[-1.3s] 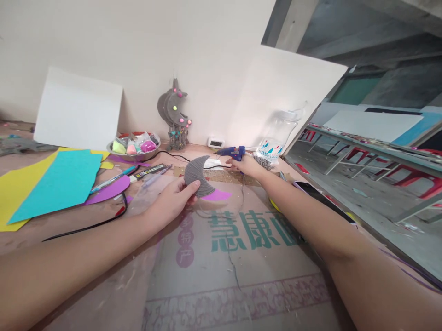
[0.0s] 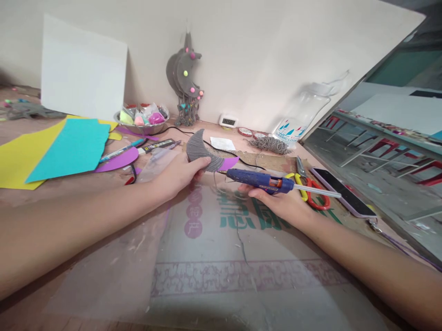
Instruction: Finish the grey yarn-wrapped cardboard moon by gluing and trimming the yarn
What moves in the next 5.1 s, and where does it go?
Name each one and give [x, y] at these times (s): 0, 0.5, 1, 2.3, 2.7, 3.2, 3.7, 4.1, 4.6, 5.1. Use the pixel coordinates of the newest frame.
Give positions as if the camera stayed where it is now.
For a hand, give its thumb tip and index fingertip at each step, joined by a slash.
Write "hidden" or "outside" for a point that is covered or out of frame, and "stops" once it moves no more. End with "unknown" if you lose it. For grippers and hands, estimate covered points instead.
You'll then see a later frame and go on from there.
grey yarn-wrapped purple crescent moon: [200, 153] [201, 154] [201, 153] [202, 152] [202, 153] [203, 153] [203, 152] [201, 151] [206, 152] [208, 158]
blue hot glue gun: [260, 180] [258, 182] [259, 180] [263, 174] [264, 173] [265, 171] [264, 172] [273, 172] [253, 130] [238, 133]
left hand: [211, 159]/[201, 171] [211, 160]/[201, 172] [211, 160]/[201, 171] [212, 160]/[203, 172] [212, 160]/[201, 175] [214, 162]/[203, 175] [212, 159]/[202, 174] [212, 158]/[203, 172] [215, 161]/[207, 168] [214, 160]/[207, 143]
right hand: [248, 188]/[247, 190] [245, 190]/[253, 193] [246, 188]/[254, 190] [250, 181]/[252, 178] [251, 178]/[252, 178] [253, 176]/[254, 175] [252, 178]/[252, 177] [258, 178]/[258, 183] [248, 139]/[250, 137] [240, 141]/[241, 139]

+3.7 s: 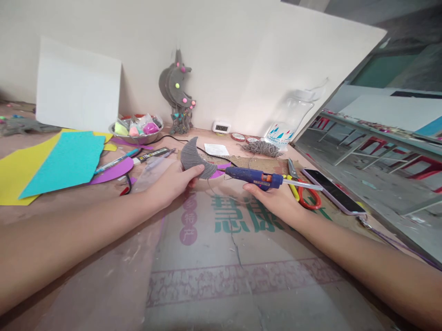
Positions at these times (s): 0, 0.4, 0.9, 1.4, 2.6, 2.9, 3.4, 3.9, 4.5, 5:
grey yarn-wrapped purple crescent moon: [195, 160] [194, 159] [198, 160] [201, 165] [209, 168] [208, 169] [211, 170] [214, 175] [213, 178] [212, 183]
blue hot glue gun: [253, 177] [260, 176] [242, 137] [230, 140] stops
left hand: [204, 166]/[195, 181] [204, 165]/[196, 179] [207, 168]/[200, 175] [206, 166]/[200, 150] [216, 186]/[207, 173] [216, 185]/[206, 175] [217, 187]/[206, 177] [219, 192]/[209, 183] [207, 171]/[208, 185] [205, 173]/[213, 180]
right hand: [244, 182]/[244, 181] [249, 182]/[250, 187] [239, 145]/[241, 143] [232, 146]/[234, 145] [234, 179]/[229, 185] [239, 171]/[235, 176] [237, 179]/[229, 172] [236, 178]/[238, 183] [234, 179]/[235, 184] [234, 179]/[234, 182]

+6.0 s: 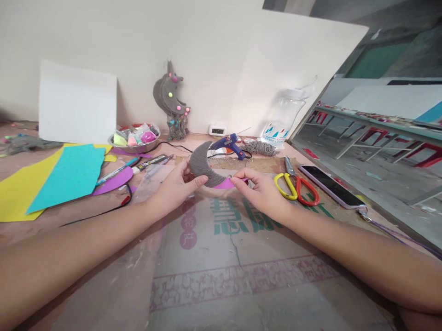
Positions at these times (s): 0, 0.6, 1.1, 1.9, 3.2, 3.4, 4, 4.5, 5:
grey yarn-wrapped purple crescent moon: [202, 167] [202, 182] [204, 187] [207, 188] [203, 174] [204, 177] [203, 174] [202, 174] [199, 164]
left hand: [208, 175]/[209, 165] [205, 171]/[202, 167] [206, 169]/[204, 174] [203, 173]/[205, 177] [204, 172]/[202, 177] [205, 173]/[204, 178] [204, 171]/[204, 174] [211, 176]/[209, 176] [205, 169]/[197, 186]
right hand: [232, 179]/[234, 186] [228, 184]/[230, 190] [231, 180]/[234, 189] [232, 182]/[235, 189] [230, 194]/[220, 172] [226, 187]/[226, 185] [246, 163]/[236, 169] [228, 196]/[229, 197] [226, 191]/[227, 192]

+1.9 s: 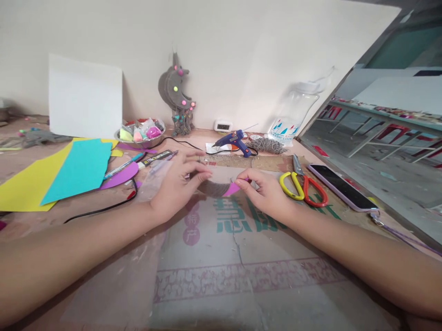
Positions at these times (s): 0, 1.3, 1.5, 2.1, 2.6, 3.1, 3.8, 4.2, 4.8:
grey yarn-wrapped purple crescent moon: [211, 187] [207, 172] [209, 175] [207, 172] [206, 172] [204, 162] [198, 157] stops
blue hot glue gun: [232, 140] [232, 140] [232, 140] [232, 140] [232, 140] [232, 140] [233, 139] [231, 142] [254, 164]
left hand: [207, 171]/[209, 175] [208, 170]/[206, 175] [210, 172]/[209, 176] [208, 170]/[208, 172] [215, 175]/[214, 174] [209, 168]/[201, 183] [203, 163]/[197, 177] stops
right hand: [237, 181]/[239, 187] [234, 193]/[225, 171] [231, 186]/[230, 184] [252, 162]/[241, 168] [232, 195]/[233, 196] [230, 190]/[231, 191] [242, 152]/[242, 143] [232, 149]/[234, 146] [245, 171]/[242, 177]

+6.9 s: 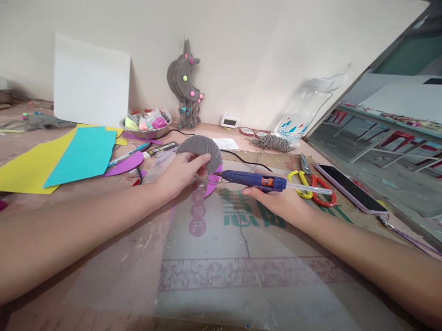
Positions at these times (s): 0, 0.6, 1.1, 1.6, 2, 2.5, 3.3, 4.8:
grey yarn-wrapped purple crescent moon: [207, 147] [207, 148] [207, 148] [207, 148] [207, 148] [206, 148] [209, 151] [215, 154]
blue hot glue gun: [253, 180] [256, 177] [257, 174] [258, 172] [258, 172] [257, 172] [243, 124] [241, 134]
left hand: [211, 154]/[206, 170] [211, 154]/[207, 169] [209, 154]/[206, 169] [210, 155]/[206, 169] [211, 155]/[206, 169] [210, 154]/[206, 169] [212, 157]/[206, 171] [220, 160]/[211, 175]
right hand: [242, 188]/[246, 182] [244, 183]/[247, 179] [246, 182]/[245, 177] [247, 179]/[248, 174] [247, 179]/[250, 177] [247, 178]/[248, 175] [240, 131]/[242, 129] [279, 141]/[281, 143]

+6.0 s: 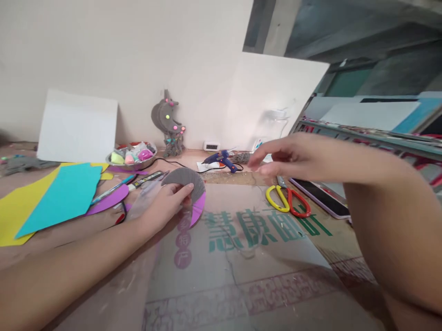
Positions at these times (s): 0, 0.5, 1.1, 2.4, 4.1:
right hand: [264, 171]/[258, 172] [206, 210]/[212, 205] [213, 195]/[215, 197] [215, 188]/[215, 188] [208, 202]/[204, 200]

